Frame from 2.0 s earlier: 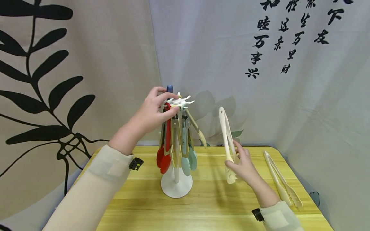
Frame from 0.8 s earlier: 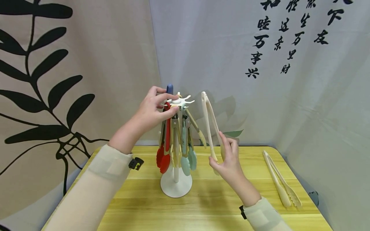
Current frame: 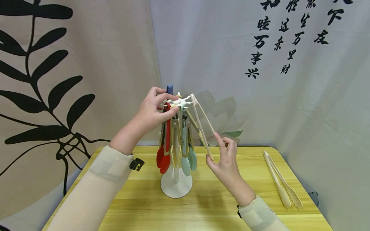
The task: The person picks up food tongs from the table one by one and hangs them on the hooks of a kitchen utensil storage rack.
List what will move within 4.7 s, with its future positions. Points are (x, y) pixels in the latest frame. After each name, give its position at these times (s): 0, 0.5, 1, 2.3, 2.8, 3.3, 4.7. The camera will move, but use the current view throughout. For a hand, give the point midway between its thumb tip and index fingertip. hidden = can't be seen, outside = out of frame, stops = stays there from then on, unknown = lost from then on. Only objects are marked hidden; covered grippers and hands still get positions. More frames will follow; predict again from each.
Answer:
pale pink plastic tongs: (204, 128) (204, 128) (204, 128) (200, 130) (198, 130) (199, 130) (194, 130)
right hand: (208, 145) (208, 145) (207, 145) (199, 147) (197, 149) (198, 149) (225, 158)

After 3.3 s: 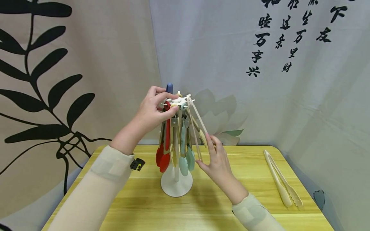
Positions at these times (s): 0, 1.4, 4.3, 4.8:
cream plastic serrated tongs: (282, 178) (282, 178) (276, 175) (271, 175)
left hand: (175, 103) (174, 100) (183, 104) (182, 104)
right hand: (198, 148) (225, 157) (274, 180) (271, 180)

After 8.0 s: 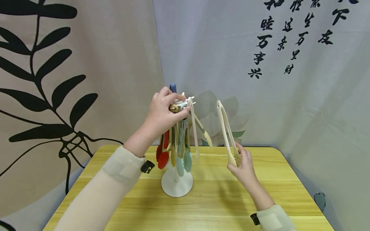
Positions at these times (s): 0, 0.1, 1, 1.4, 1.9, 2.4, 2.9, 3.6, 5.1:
cream plastic serrated tongs: (228, 135) (227, 134) (221, 130) (218, 129) (212, 127) (212, 126) (208, 128) (205, 130) (200, 132)
left hand: (184, 105) (184, 105) (182, 104) (182, 104) (181, 104) (180, 104) (180, 104) (180, 104) (177, 99)
right hand: (229, 153) (228, 153) (224, 150) (221, 149) (217, 148) (218, 147) (216, 148) (211, 148) (201, 154)

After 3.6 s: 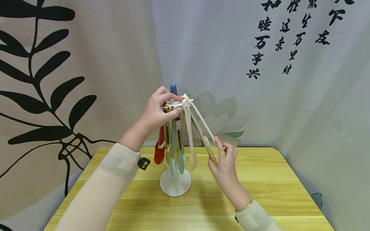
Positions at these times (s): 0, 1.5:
right hand: (209, 148) (200, 155)

